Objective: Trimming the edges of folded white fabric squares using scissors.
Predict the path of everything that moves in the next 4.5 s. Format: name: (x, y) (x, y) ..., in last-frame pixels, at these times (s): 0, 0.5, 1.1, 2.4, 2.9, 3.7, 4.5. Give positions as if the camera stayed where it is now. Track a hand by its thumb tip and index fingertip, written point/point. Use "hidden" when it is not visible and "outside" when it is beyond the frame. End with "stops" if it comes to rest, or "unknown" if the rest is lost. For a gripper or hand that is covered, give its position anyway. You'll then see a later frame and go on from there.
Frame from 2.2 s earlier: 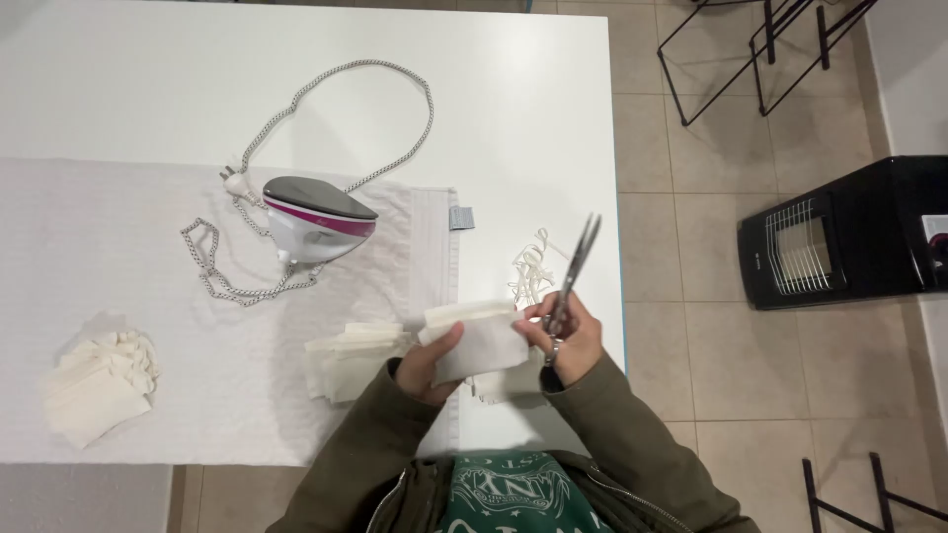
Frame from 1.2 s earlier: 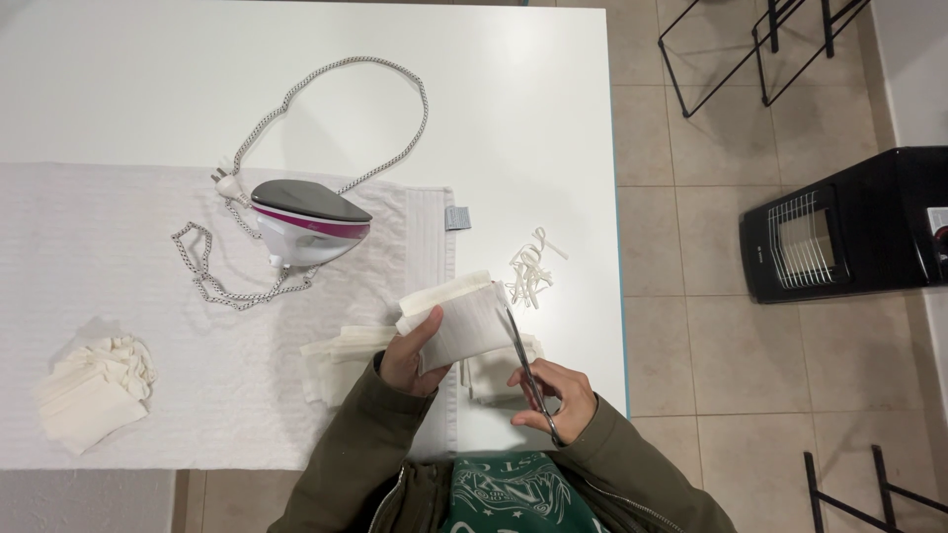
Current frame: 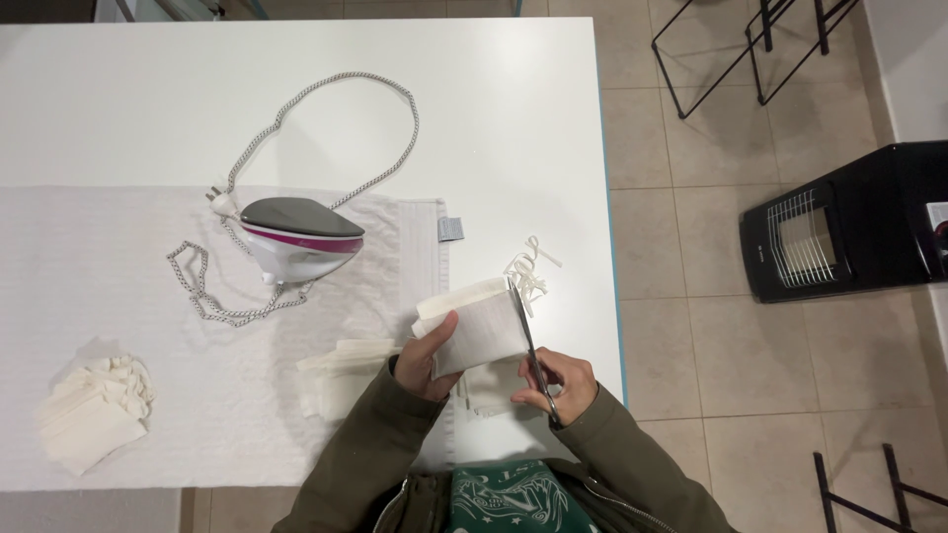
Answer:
metal scissors: (532, 351) (533, 331) (573, 278) (534, 386) (533, 376) (537, 368) (536, 359)
folded white fabric square: (472, 326) (488, 317) (504, 333) (431, 356) (439, 352) (448, 346) (479, 343)
left hand: (450, 314)/(475, 304) (457, 304)/(478, 294) (453, 316)/(470, 289) (447, 321)/(464, 297) (450, 324)/(465, 301) (456, 323)/(469, 298) (472, 328)/(483, 305)
right hand: (510, 399)/(526, 379) (514, 372)/(530, 367) (528, 307)/(548, 292) (524, 438)/(523, 400) (519, 425)/(521, 392) (524, 410)/(539, 400) (522, 401)/(538, 389)

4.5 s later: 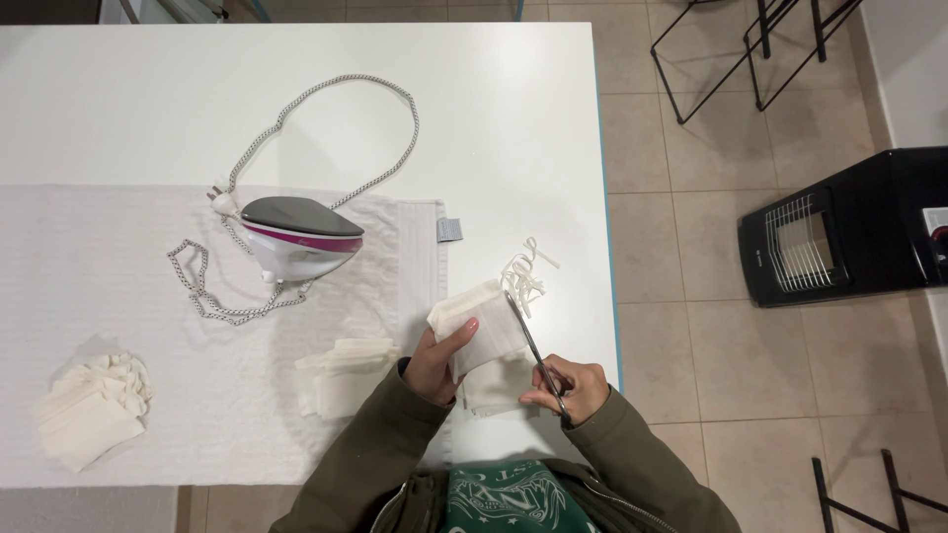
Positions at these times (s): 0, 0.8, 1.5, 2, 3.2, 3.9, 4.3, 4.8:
metal scissors: (536, 357) (557, 328) (559, 319) (469, 362) (538, 382) (523, 376) (521, 377) (531, 375)
folded white fabric square: (478, 327) (500, 366) (488, 376) stops
folded white fabric square: hidden (358, 372) (372, 368) (397, 375) (451, 321) (447, 314) (442, 311) (434, 306)
left hand: (472, 325)/(484, 303) (503, 368)/(512, 357) (382, 355)/(375, 346) (399, 378)/(394, 366) (418, 317)/(453, 297) (413, 311)/(448, 293) (413, 309)/(444, 290) (399, 305)/(434, 285)
right hand: (522, 399)/(538, 386) (527, 360)/(544, 354) (538, 345)/(552, 328) (443, 392)/(452, 353) (525, 424)/(528, 393) (505, 424)/(510, 387) (502, 426)/(506, 390) (519, 417)/(524, 395)

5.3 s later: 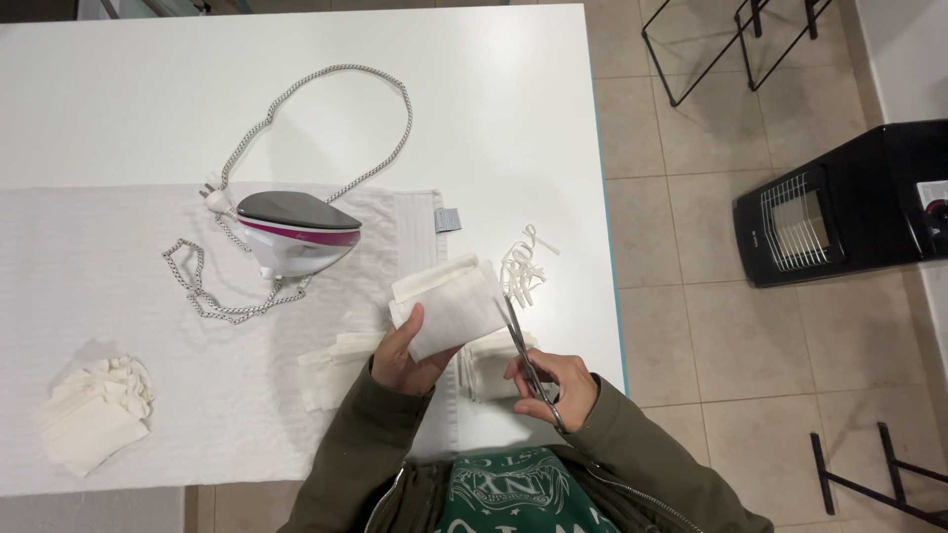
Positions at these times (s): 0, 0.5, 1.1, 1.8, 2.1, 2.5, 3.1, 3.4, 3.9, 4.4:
metal scissors: (527, 363) (525, 357) (530, 355) (534, 339) (576, 296) (507, 297) (548, 377) (538, 377) (534, 370) (537, 369)
folded white fabric square: (449, 308) (449, 307) (463, 310) (484, 314) (489, 321) (499, 324) (447, 318) (463, 324) stops
left hand: (416, 303)/(447, 283) (419, 304)/(448, 285) (430, 306)/(461, 288) (450, 307)/(480, 293) (459, 312)/(487, 299) (458, 326)/(483, 298) (425, 312)/(442, 285) (442, 320)/(460, 298) stops
right hand: (512, 413)/(512, 379) (511, 406)/(518, 382) (512, 402)/(529, 385) (513, 380)/(531, 373) (527, 334)/(540, 312) (504, 318)/(513, 307) (534, 411)/(537, 385) (522, 426)/(520, 384) (523, 420)/(520, 386) (524, 415)/(531, 395)

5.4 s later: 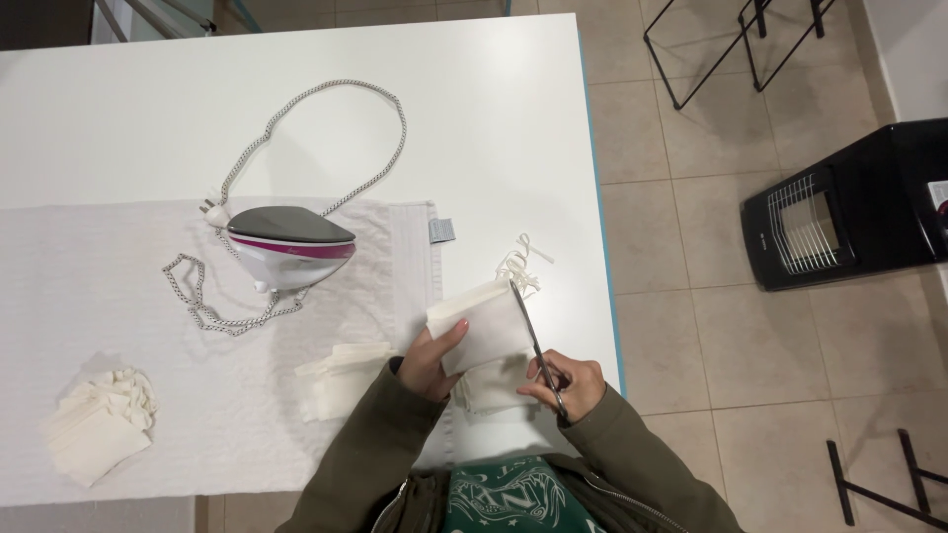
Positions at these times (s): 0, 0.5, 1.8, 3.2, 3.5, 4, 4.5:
metal scissors: (536, 348) (568, 326) (525, 332) (549, 298) (572, 300) (540, 395) (531, 384)
folded white fabric square: (480, 326) (491, 363) (490, 394) stops
folded white fabric square: hidden (357, 380) (377, 369) (478, 374) (482, 357) (459, 340) (452, 342)
left hand: (463, 325)/(481, 303) (483, 360)/(491, 345) (378, 357)/(377, 353) (445, 373)/(495, 330) (456, 359)/(484, 332) (431, 345)/(457, 318) (447, 377)/(443, 342)
right hand: (522, 391)/(531, 378) (547, 357)/(555, 356) (513, 372)/(522, 359) (502, 339)/(528, 337) (525, 345)/(549, 337) (531, 455)/(523, 407) (517, 441)/(524, 402)

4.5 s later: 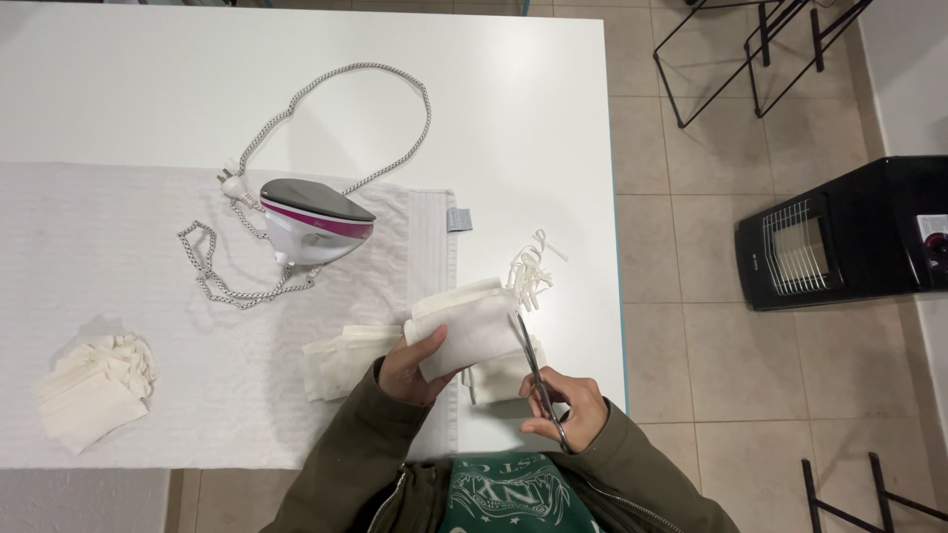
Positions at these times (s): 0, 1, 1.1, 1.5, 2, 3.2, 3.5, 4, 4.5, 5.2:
metal scissors: (536, 378) (540, 368) (542, 361) (541, 342) (582, 299) (536, 376) (534, 370) (537, 366) (542, 361) (545, 331)
folded white fabric square: (465, 329) (482, 321) (489, 324) (494, 316) (504, 334) (468, 327) (467, 327) (473, 325) (494, 332) (490, 312)
left hand: (456, 363)/(454, 328) (454, 325)/(480, 303) (459, 327)/(486, 307) (468, 322)/(489, 307) (482, 333)/(505, 317) (442, 313)/(470, 301) (441, 314)/(465, 301) (446, 313)/(471, 301) (462, 320)/(489, 310) (469, 307)/(485, 300)
right hand: (520, 432)/(527, 396) (522, 421)/(536, 396) (521, 410)/(534, 387) (517, 386)/(534, 373) (530, 334)/(549, 317) (530, 432)/(520, 390) (521, 422)/(520, 386) (523, 409)/(536, 395) (526, 408)/(537, 386) (530, 369)/(540, 365)

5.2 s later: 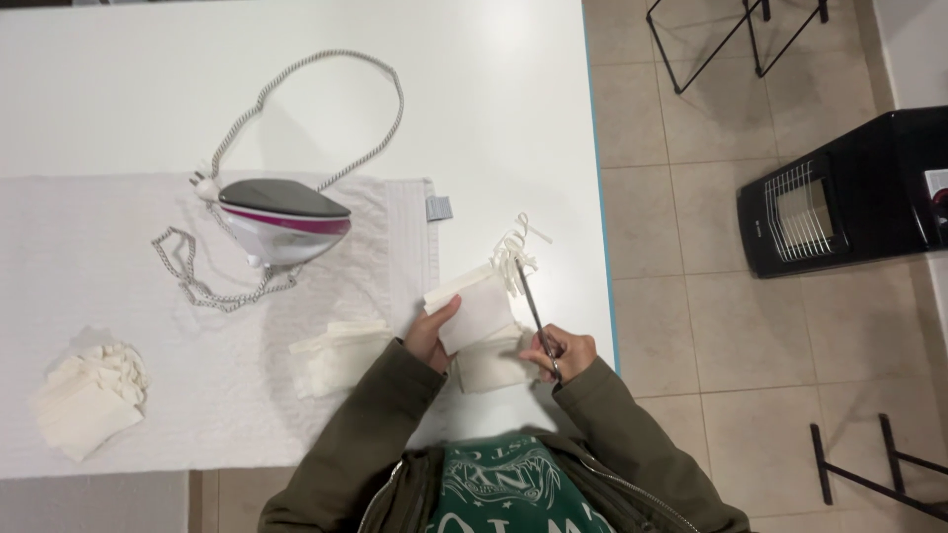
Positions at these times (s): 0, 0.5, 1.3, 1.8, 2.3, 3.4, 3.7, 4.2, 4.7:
metal scissors: (536, 318) (565, 314) (499, 321) (536, 295) (547, 315) (520, 341) (522, 339) (520, 334) (520, 324)
folded white fabric square: (471, 308) (490, 346) (482, 366) stops
folded white fabric square: (344, 360) (344, 360) (406, 348) (440, 381) (443, 329) (448, 293) (450, 294) (454, 298) (459, 298)
left hand: (456, 301)/(473, 292) (484, 357)/(487, 336) (410, 353)/(404, 343) (366, 358)/(446, 315) (418, 315)/(458, 298) (420, 284)/(456, 269) (423, 284)/(457, 268) (428, 290)/(461, 275) (436, 287)/(466, 271)
right hand: (523, 358)/(533, 353) (548, 347)/(557, 347) (478, 365)/(485, 330) (486, 348)/(512, 337) (535, 368)/(524, 346) (502, 385)/(515, 369) (505, 383)/(520, 373) (500, 377)/(514, 357) (500, 368)/(518, 360)

